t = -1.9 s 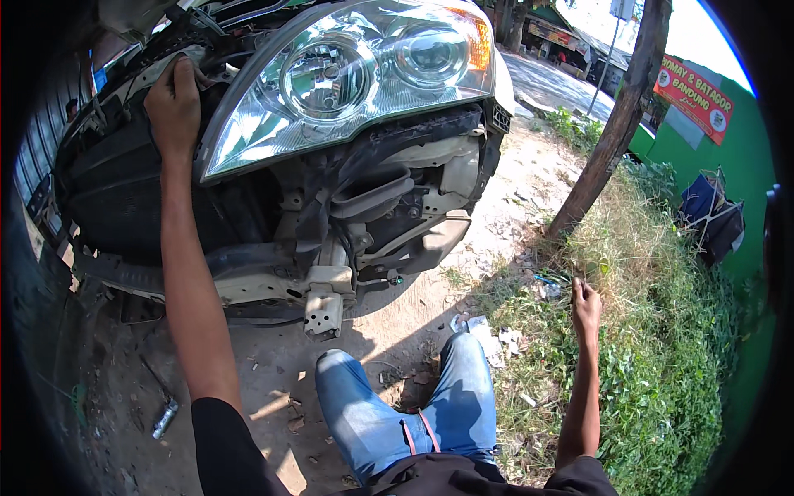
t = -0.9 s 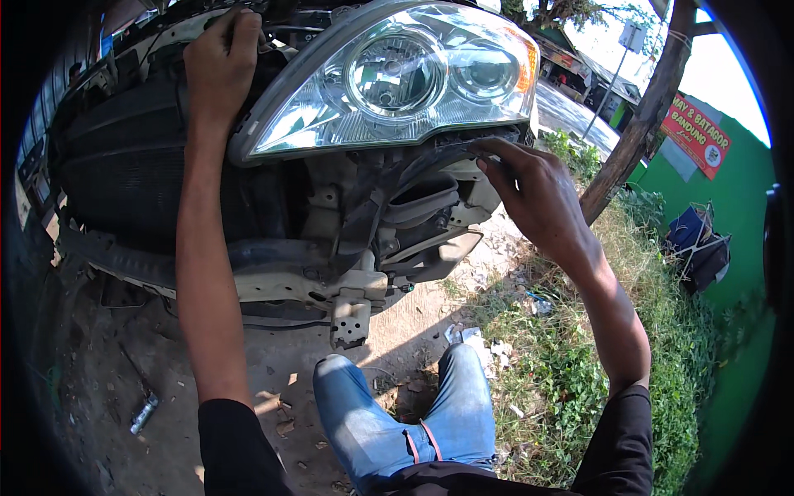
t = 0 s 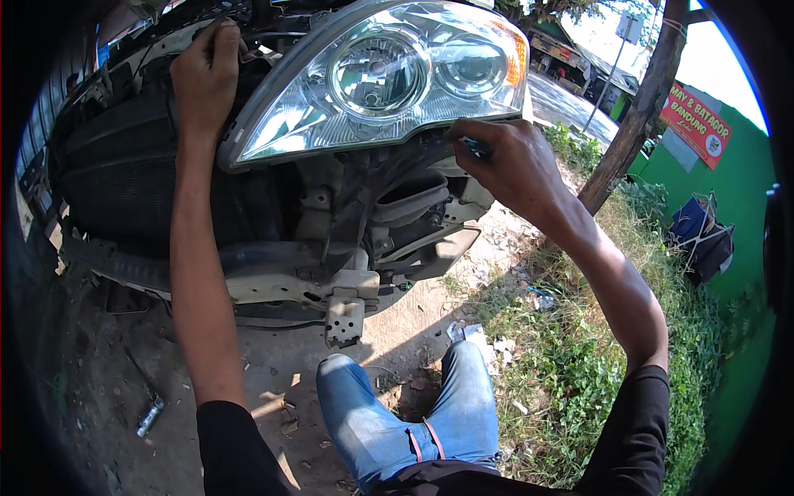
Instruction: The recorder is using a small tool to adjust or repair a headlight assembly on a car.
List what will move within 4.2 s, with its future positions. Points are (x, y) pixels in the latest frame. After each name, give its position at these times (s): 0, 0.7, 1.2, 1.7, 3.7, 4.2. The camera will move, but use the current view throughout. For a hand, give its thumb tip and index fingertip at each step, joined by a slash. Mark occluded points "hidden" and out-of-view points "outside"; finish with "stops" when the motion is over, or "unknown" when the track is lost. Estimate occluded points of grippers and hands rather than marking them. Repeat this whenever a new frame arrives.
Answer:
small thin screwdriver: (471, 146) (472, 162) hidden hidden hidden hidden

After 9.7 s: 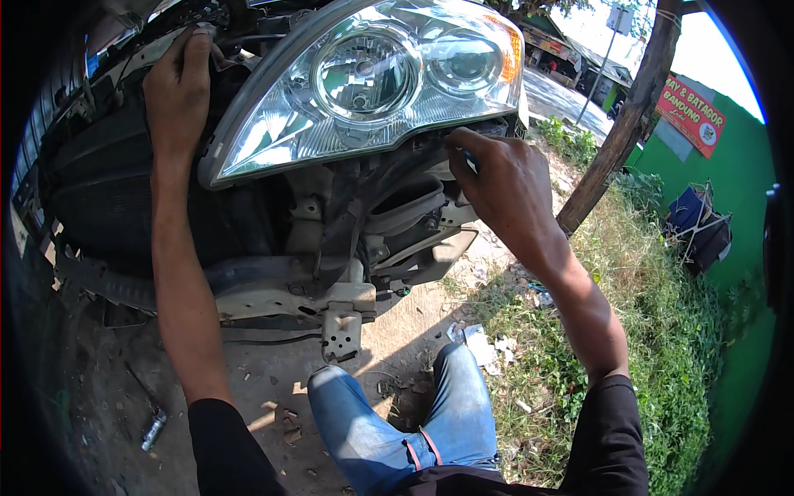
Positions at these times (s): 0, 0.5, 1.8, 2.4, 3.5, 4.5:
small thin screwdriver: (469, 159) (468, 151) (466, 142) (451, 150) (459, 146) (479, 145)
right hand: (456, 152)/(456, 146) (457, 145)/(456, 141) (466, 145)/(471, 139) (445, 150)/(447, 133) (470, 146)/(449, 137) (479, 146)/(473, 147)

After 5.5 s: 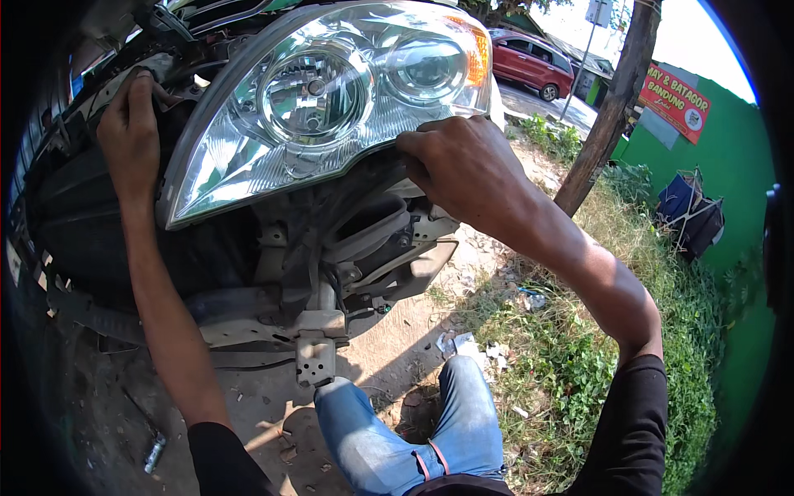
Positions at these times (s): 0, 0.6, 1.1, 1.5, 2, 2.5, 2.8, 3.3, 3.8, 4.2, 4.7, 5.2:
small thin screwdriver: hidden hidden (437, 170) (412, 166) (436, 174) (447, 171) (440, 167) (436, 177) (446, 175) (430, 153) (472, 132) (560, 386)
right hand: (423, 160)/(415, 157) (426, 170)/(412, 158) (424, 168)/(418, 158) (411, 172)/(408, 163) (422, 169)/(414, 161) (429, 165)/(421, 156) (419, 167)/(422, 163) (431, 164)/(435, 164) (454, 176)/(450, 164) (396, 156)/(408, 151) (452, 135)/(454, 141) (557, 389)/(553, 398)

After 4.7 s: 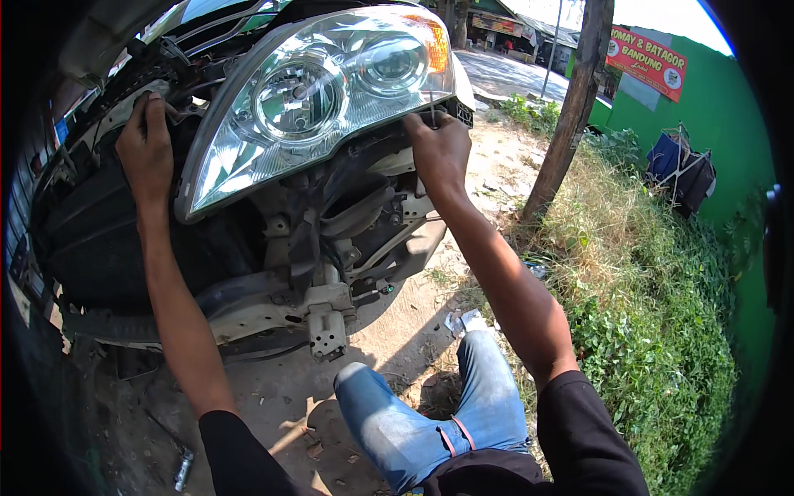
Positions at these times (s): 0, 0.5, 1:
small thin screwdriver: (433, 112) (569, 346) (534, 309)
left hand: (149, 98)/(157, 106) (139, 110)/(148, 113) (131, 120)/(147, 131)
right hand: (414, 117)/(418, 123) (567, 349)/(564, 359) (530, 315)/(530, 305)

